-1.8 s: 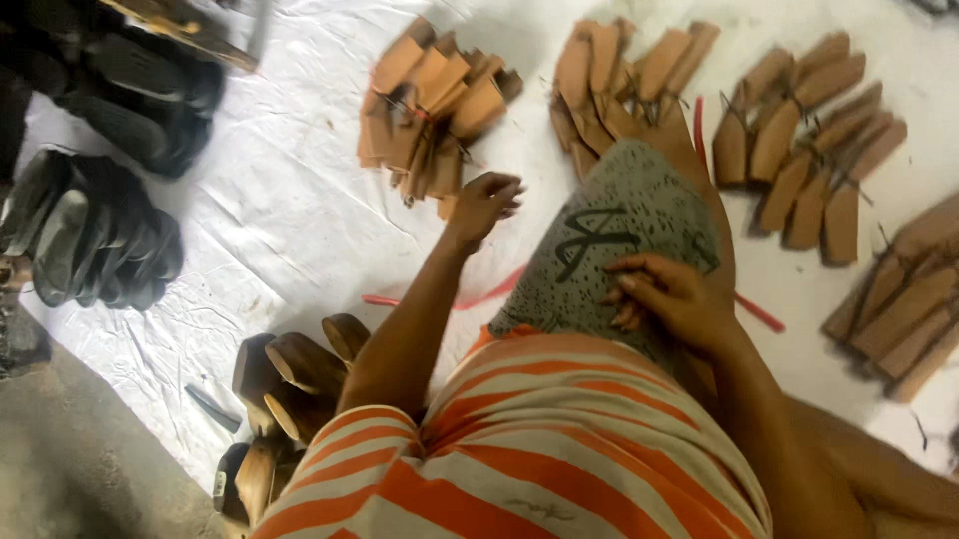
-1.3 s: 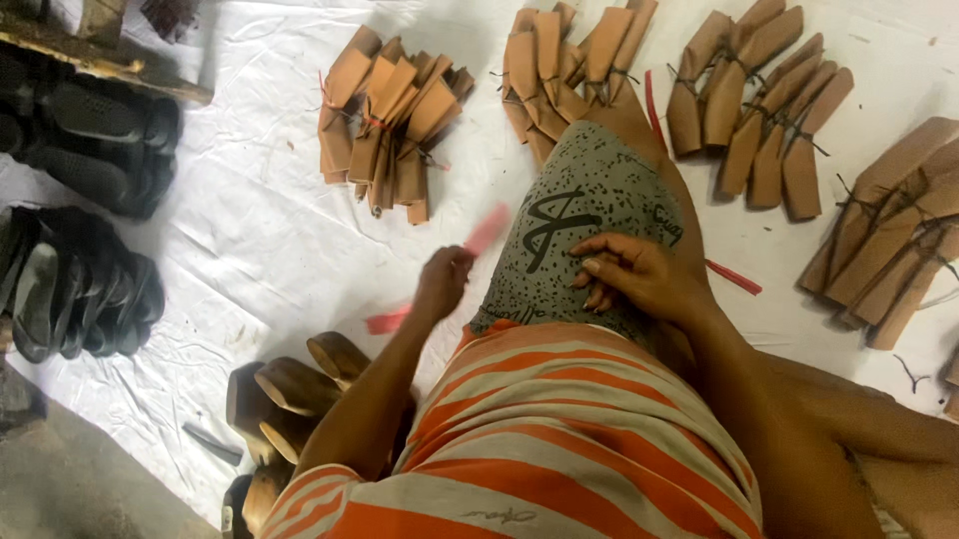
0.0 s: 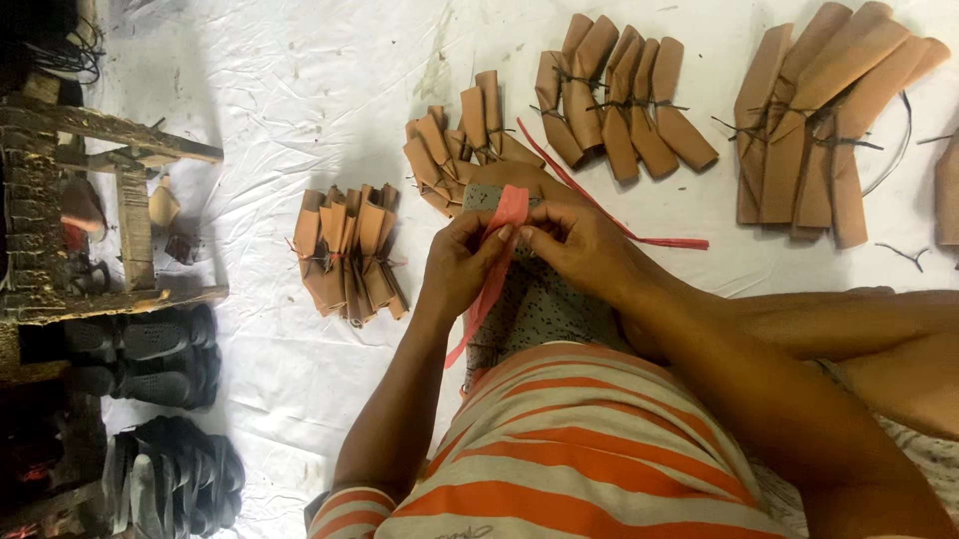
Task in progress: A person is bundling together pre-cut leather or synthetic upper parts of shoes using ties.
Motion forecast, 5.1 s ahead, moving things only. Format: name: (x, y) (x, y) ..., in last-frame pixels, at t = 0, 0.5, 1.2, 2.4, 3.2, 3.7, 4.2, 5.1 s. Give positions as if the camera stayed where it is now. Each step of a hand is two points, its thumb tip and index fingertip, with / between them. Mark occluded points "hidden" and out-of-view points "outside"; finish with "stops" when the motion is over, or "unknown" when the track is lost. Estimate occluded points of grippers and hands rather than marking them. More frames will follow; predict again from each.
wide pink plastic strip: (498, 255) (502, 228) (295, 383) (392, 384) stops
thin pink tie: hidden hidden (483, 263) (511, 262) stops
bunch of brown shoe uppers: hidden hidden hidden outside outside outside (751, 63) (697, 64)
tied brown shoe uppers: (802, 108) (802, 108) (802, 108) (802, 108) (802, 108) (807, 90) (735, 60) hidden
left hand: (507, 228)/(507, 231) (515, 232)/(504, 236) (245, 385)/(251, 378) (399, 287)/(401, 282) (759, 147)/(755, 146) (811, 108)/(782, 124) (720, 101)/(733, 72) (744, 73)/(688, 62)
right hand: (524, 234)/(523, 238) (526, 235)/(528, 240) (564, 221)/(562, 219) outside outside outside (754, 126)/(772, 112) (713, 159)/(718, 154)

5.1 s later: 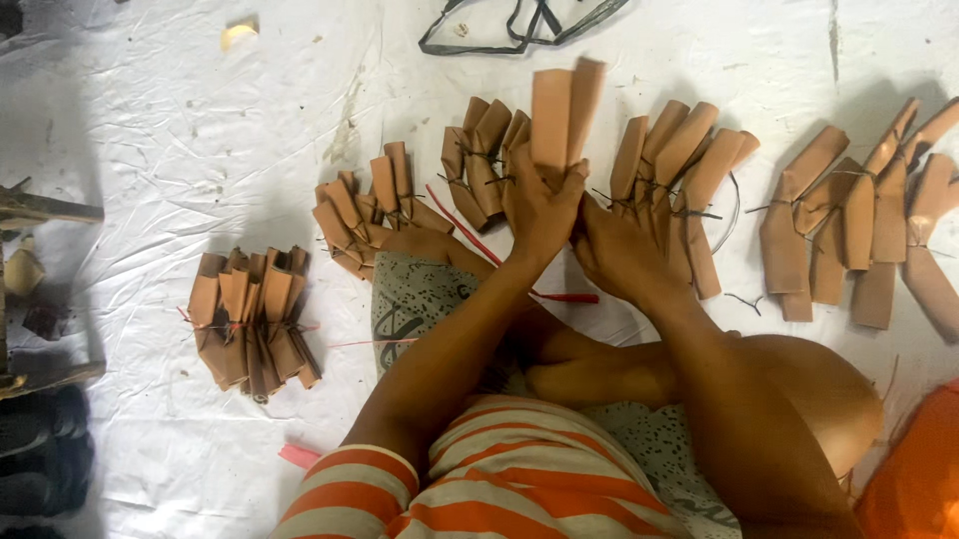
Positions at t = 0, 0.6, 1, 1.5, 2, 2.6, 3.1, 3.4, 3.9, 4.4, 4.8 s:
bunch of brown shoe uppers: (557, 157) (571, 160) (621, 151) (612, 151) (575, 158) (574, 169) (583, 183) (579, 180) (572, 183) (552, 198) (530, 215)
tied brown shoe uppers: (456, 177) (456, 177) (456, 178) (466, 122) (565, 165) hidden hidden hidden hidden hidden hidden
tied brown shoe uppers: (337, 240) (337, 240) (337, 240) (337, 240) (337, 240) (337, 240) (337, 240) (340, 246) (325, 189) (546, 212) hidden
left hand: (591, 169)/(551, 155) (600, 157)/(560, 121) (469, 179)/(436, 174) (466, 127)/(464, 116) (560, 170)/(567, 161) (559, 181)/(551, 152) (439, 181)/(444, 160) (357, 252)/(317, 249) (341, 201)/(341, 192) (551, 226)/(529, 195) (519, 225)/(496, 205)
right hand: (577, 236)/(580, 231) (572, 244)/(576, 231) (595, 199)/(613, 191) (601, 201)/(608, 172) (585, 217)/(570, 179) (564, 207)/(562, 189) (578, 217)/(580, 206) (579, 217)/(579, 212) (565, 222)/(571, 206) (554, 246)/(549, 220) (516, 255)/(513, 250)

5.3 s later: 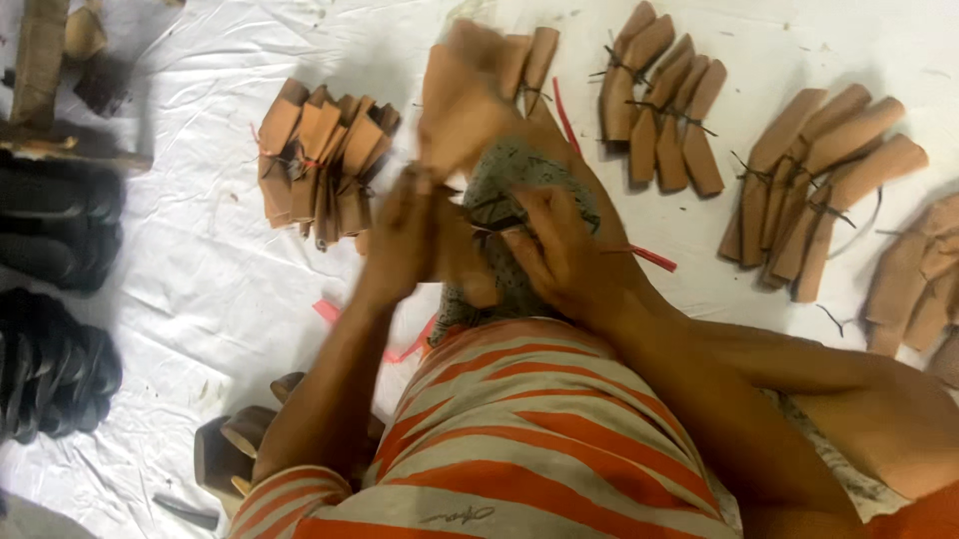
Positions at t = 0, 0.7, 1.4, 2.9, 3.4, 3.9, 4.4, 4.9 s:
thin pink tie: hidden hidden (467, 251) (515, 222) (555, 212) (523, 230) (522, 229) (534, 228)
bunch of brown shoe uppers: (453, 172) (469, 230) (481, 204) (510, 237) (544, 219) (517, 203) (516, 208) (523, 208)
left hand: (432, 172)/(430, 154) (451, 229)/(476, 210) (475, 221)/(470, 177) (515, 246)/(526, 232) (531, 244)/(544, 242) (513, 229)/(504, 216) (518, 223)/(508, 232) (526, 235)/(521, 236)
right hand: (505, 227)/(504, 195) (517, 240)/(517, 235) (498, 273)/(496, 274) (536, 232)/(541, 232) (563, 190)/(557, 201) (533, 214)/(544, 227) (524, 227)/(532, 231) (532, 210)/(534, 218)

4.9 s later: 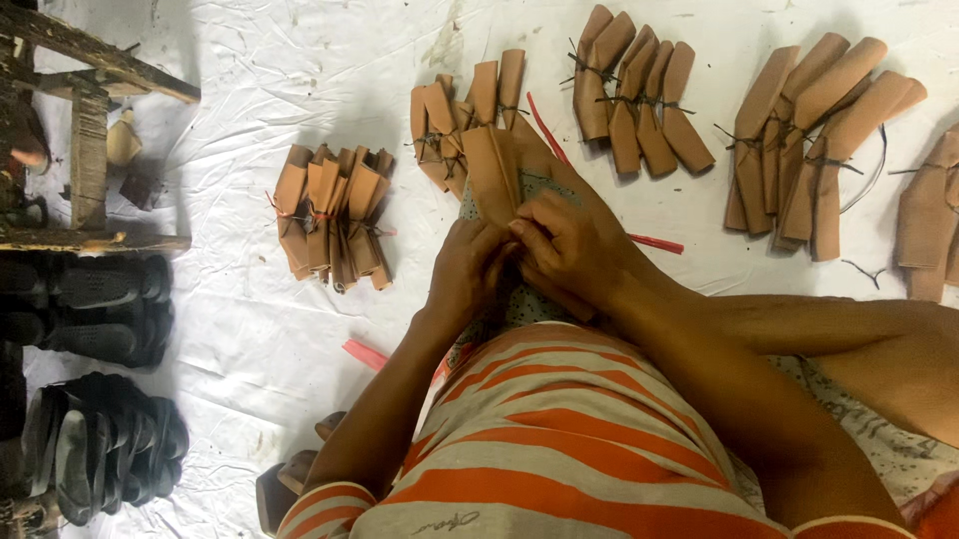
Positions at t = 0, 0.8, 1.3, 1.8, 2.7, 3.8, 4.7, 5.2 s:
bunch of brown shoe uppers: (506, 217) (516, 219) (516, 223) (518, 222) (519, 237) (518, 242) (508, 239) (504, 229)
left hand: (515, 242)/(512, 243) (505, 235)/(505, 239) (511, 240)/(513, 237) (513, 240)/(519, 240) (498, 251)/(495, 252) (493, 252)/(492, 255) (492, 223)/(486, 236) (512, 240)/(517, 233)
right hand: (513, 217)/(518, 224) (516, 231)/(516, 236) (525, 228)/(523, 232) (513, 243)/(517, 232) (546, 221)/(547, 224) (550, 221)/(552, 233) (504, 274)/(504, 278) (512, 226)/(514, 247)

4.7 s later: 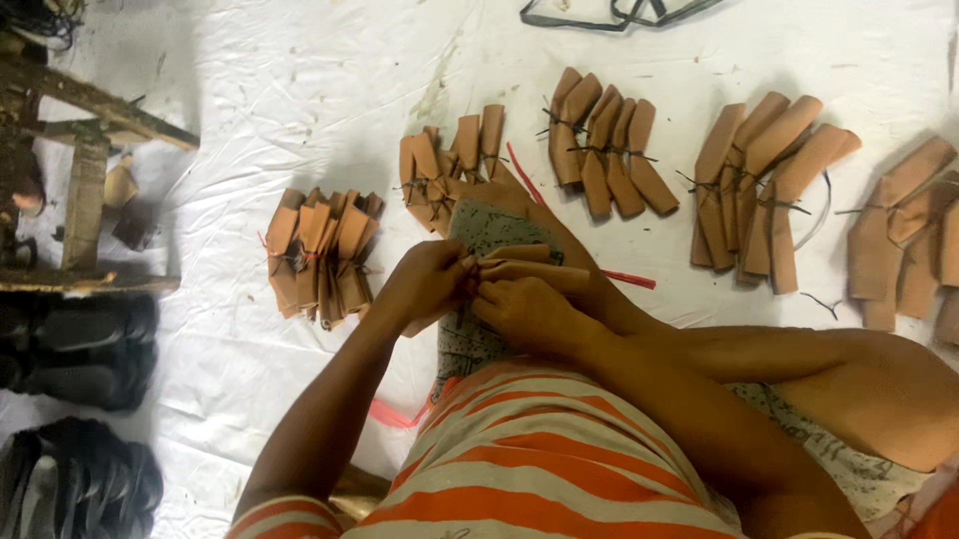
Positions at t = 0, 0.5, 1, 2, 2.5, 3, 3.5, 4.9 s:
bunch of brown shoe uppers: (487, 274) (481, 266) (478, 260) (480, 265) (479, 266) (475, 260) (459, 273) (306, 255)
left hand: (471, 259)/(466, 272) (489, 275)/(494, 268) (470, 257)/(469, 264) (477, 269)/(479, 259) (472, 259)/(477, 264) (453, 270)/(443, 274) (459, 294)/(466, 275) (337, 383)/(332, 389)
right hand: (483, 307)/(484, 310) (490, 262)/(492, 282) (484, 261)/(474, 252) (486, 264)/(487, 261) (481, 267)/(482, 257) (501, 243)/(513, 242) (480, 310)/(477, 278) (483, 317)/(472, 295)

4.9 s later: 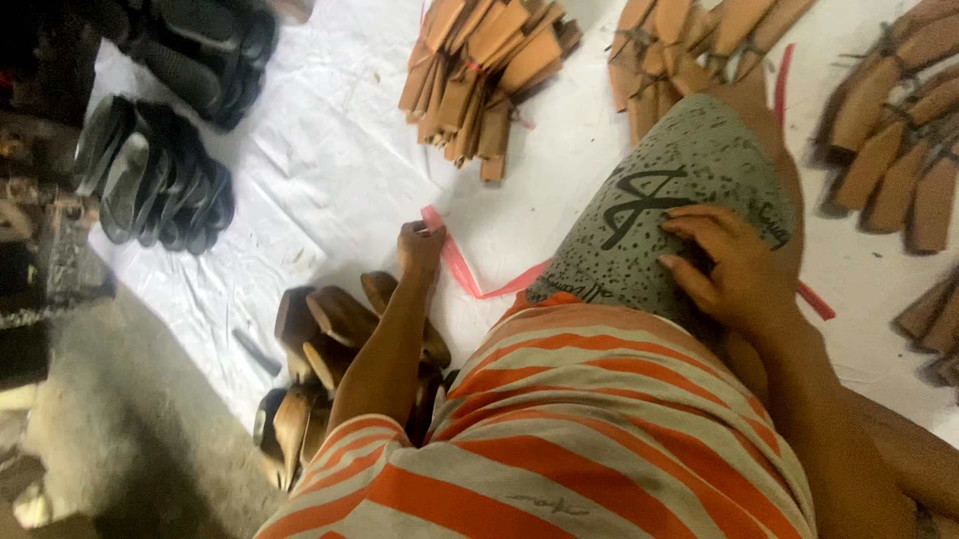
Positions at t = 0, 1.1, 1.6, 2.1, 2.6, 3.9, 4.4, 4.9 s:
wide pink plastic strip: (462, 273) outside outside (749, 180) (461, 213) (626, 298) stops
thin pink tie: hidden hidden hidden (708, 189) (660, 225) (700, 245) stops
left hand: (441, 222)/(430, 223) (851, 210)/(845, 191) (821, 213)/(815, 209) (496, 111)/(517, 113) (367, 211)/(366, 189) (519, 263)/(500, 244) (557, 167)/(545, 110) (607, 134)/(586, 92)
right hand: (665, 259)/(664, 227) (840, 208)/(828, 212) (849, 206)/(837, 209) (792, 208)/(789, 205) (831, 229)/(826, 225) outside outside outside

